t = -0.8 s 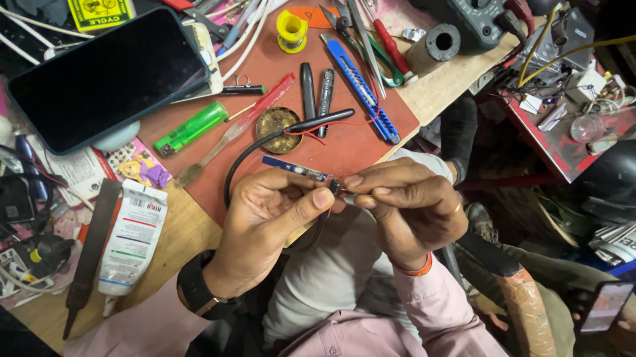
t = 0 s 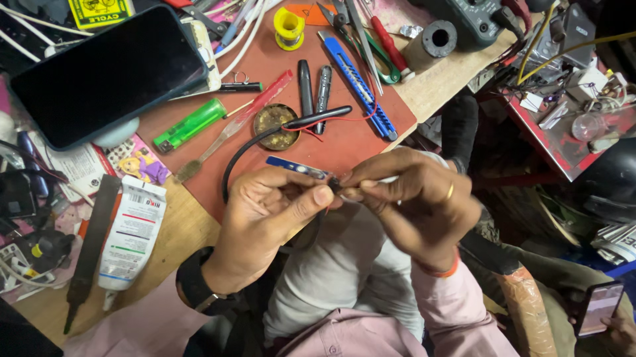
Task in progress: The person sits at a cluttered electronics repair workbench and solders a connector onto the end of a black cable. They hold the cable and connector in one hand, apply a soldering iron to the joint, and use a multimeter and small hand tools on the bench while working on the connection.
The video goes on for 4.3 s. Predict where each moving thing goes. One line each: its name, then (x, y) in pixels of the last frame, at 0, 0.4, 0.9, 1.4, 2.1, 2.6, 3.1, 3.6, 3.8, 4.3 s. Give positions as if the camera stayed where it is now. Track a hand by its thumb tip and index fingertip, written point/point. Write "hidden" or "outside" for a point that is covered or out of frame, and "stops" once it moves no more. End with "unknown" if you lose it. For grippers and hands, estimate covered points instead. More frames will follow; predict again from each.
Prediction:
black cable with blue circuit board: (334, 184) (336, 183) (326, 177) (319, 172) stops
metal tweezers: (363, 43) (363, 43) (363, 43) (363, 43) (511, 86) (445, 111) (341, 188) stops
left hand: (319, 197)/(328, 186) (321, 194)/(328, 188) (314, 189)/(323, 180) (308, 185)/(315, 176) (312, 188)/(326, 175) (311, 186)/(318, 174) stops
right hand: (354, 185)/(376, 189) (345, 199)/(372, 209) (376, 151)/(386, 145) (399, 123)/(414, 104) (531, 95)/(599, 75) (450, 104)/(454, 94) (356, 209)/(352, 178) (365, 214)/(354, 183) (367, 213)/(354, 183) (391, 220)/(349, 185)

